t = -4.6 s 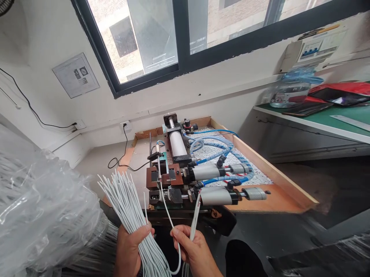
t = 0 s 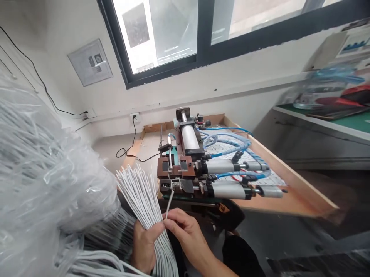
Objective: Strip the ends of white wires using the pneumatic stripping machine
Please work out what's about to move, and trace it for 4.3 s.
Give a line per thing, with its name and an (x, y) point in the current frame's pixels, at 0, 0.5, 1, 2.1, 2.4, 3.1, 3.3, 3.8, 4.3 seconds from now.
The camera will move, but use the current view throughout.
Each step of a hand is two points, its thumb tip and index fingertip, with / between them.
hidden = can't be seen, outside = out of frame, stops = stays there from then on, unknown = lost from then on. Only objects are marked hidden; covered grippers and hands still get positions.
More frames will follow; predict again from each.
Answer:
large bundle of white wires: (147, 212) (143, 199) (144, 196) (147, 200) (148, 201) (147, 200) (149, 201) (147, 201) (146, 200)
small bunch of stripped white wires: (168, 208) (174, 200) (177, 196) (191, 201) (180, 201) (185, 199) (181, 201) (187, 199) (189, 201)
left hand: (164, 221)/(162, 214) (158, 206)/(156, 203) (162, 203)/(160, 202) (163, 209)/(159, 203) (167, 213)/(164, 209) (164, 209)/(160, 206) (166, 213)/(163, 207) (164, 209)/(163, 204) (163, 208)/(160, 208)
right hand: (165, 218)/(162, 221) (173, 197)/(170, 203) (175, 191)/(171, 193) (175, 194)/(174, 202) (166, 198)/(165, 205) (170, 193)/(170, 201) (166, 197)/(166, 206) (172, 193)/(171, 201) (172, 197)/(172, 203)

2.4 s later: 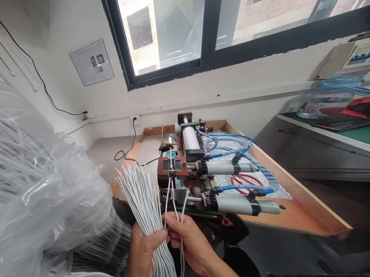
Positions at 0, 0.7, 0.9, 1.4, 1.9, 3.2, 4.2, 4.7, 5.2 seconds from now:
small bunch of stripped white wires: (182, 218) (187, 215) (184, 217) (190, 215) (191, 218) (194, 220) (186, 216) (193, 217) (190, 211)
left hand: (167, 231)/(164, 225) (164, 226)/(160, 221) (166, 231)/(163, 223) (164, 226)/(163, 220) (162, 224)/(159, 224) (163, 227)/(161, 224) (166, 230)/(162, 226) (166, 227)/(163, 223) (166, 225)/(161, 221)
right hand: (167, 214)/(165, 221) (171, 207)/(170, 216) (167, 213)/(166, 222) (173, 207)/(172, 216) (173, 211)/(173, 218) (175, 215)/(172, 224) (170, 212)/(169, 223) (176, 210)/(173, 216) (176, 204)/(174, 211)

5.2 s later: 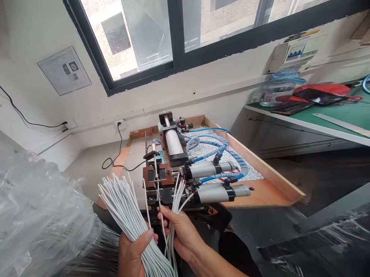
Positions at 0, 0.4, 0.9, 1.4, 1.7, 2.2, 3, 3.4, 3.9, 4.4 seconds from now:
large bundle of white wires: (131, 222) (133, 222) (131, 222) (134, 222) (133, 224) (133, 224) (134, 223) (137, 223) (134, 223) (128, 231)
small bunch of stripped white wires: (175, 209) (177, 218) (178, 212) (176, 217) (183, 218) (178, 223) (174, 214) (177, 219) (177, 214) (185, 244)
left hand: (153, 229)/(148, 226) (157, 232)/(151, 227) (153, 230)/(147, 226) (157, 235)/(151, 233) (154, 235)/(150, 230) unknown
right hand: (161, 206)/(160, 213) (161, 216)/(158, 223) (162, 208)/(160, 216) (162, 219)/(161, 223) (164, 220)/(166, 227) (160, 224)/(160, 232) (160, 210)/(161, 219) (163, 215)/(161, 222) (162, 209)/(162, 217) (170, 250)/(170, 261)

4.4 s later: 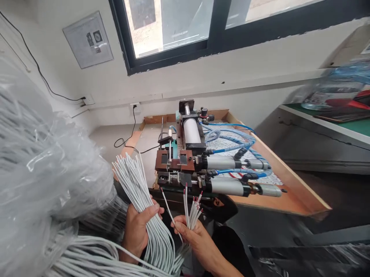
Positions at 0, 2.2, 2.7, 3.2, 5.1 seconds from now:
large bundle of white wires: (140, 199) (140, 183) (141, 171) (153, 160) (142, 206)
small bunch of stripped white wires: (190, 220) hidden hidden hidden (177, 240)
red-handled wire cutters: (243, 175) (243, 175) (284, 133) (200, 178) hidden
left hand: (157, 205)/(153, 198) (157, 189)/(153, 182) (160, 180)/(157, 175) (172, 170)/(169, 163) (159, 209)/(152, 203)

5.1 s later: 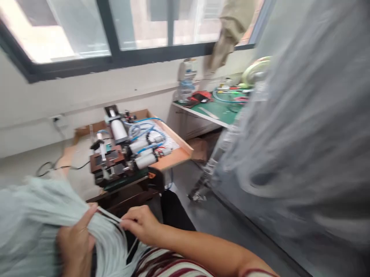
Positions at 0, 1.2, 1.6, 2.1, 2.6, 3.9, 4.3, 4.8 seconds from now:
large bundle of white wires: (78, 215) (79, 204) (83, 201) (79, 208) (80, 207) (80, 221) (84, 210) (80, 207)
small bunch of stripped white wires: (119, 220) (111, 192) (113, 186) (123, 186) (121, 184) (144, 225) (139, 193) (125, 181)
left hand: (98, 207)/(91, 206) (97, 197)/(94, 199) (106, 198)/(102, 192) (101, 201)/(97, 201) (100, 202)/(96, 201) (105, 213)/(101, 213) (100, 201)/(97, 203) (97, 200)/(94, 200)
right hand: (122, 222)/(120, 228) (109, 184)/(106, 190) (99, 194)/(101, 200) (108, 188)/(108, 197) (107, 186)/(107, 194) (134, 240)/(140, 250) (124, 200)/(124, 210) (113, 183)/(112, 192)

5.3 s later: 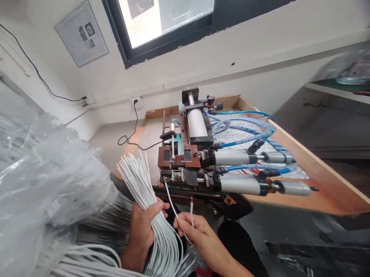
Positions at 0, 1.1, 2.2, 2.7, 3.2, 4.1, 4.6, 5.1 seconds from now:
large bundle of white wires: (145, 198) (157, 212) (149, 208) (146, 208) (147, 191) (144, 188) (146, 191) (145, 190)
small bunch of stripped white wires: (192, 219) hidden hidden hidden (180, 193) (178, 192) (189, 193) (190, 189)
left hand: (161, 204)/(158, 199) (176, 234)/(174, 228) (168, 224)/(165, 219) (165, 214)/(161, 207) (163, 201)/(158, 196) (159, 192)/(156, 189) (167, 196)/(163, 193) (164, 195)/(159, 193)
right hand: (179, 217)/(176, 230) (186, 214)/(186, 222) (174, 245)/(170, 243) (191, 217)/(185, 213) (177, 200)/(171, 206) (176, 185)/(173, 193) (174, 190)/(171, 194) (174, 185)/(175, 193)

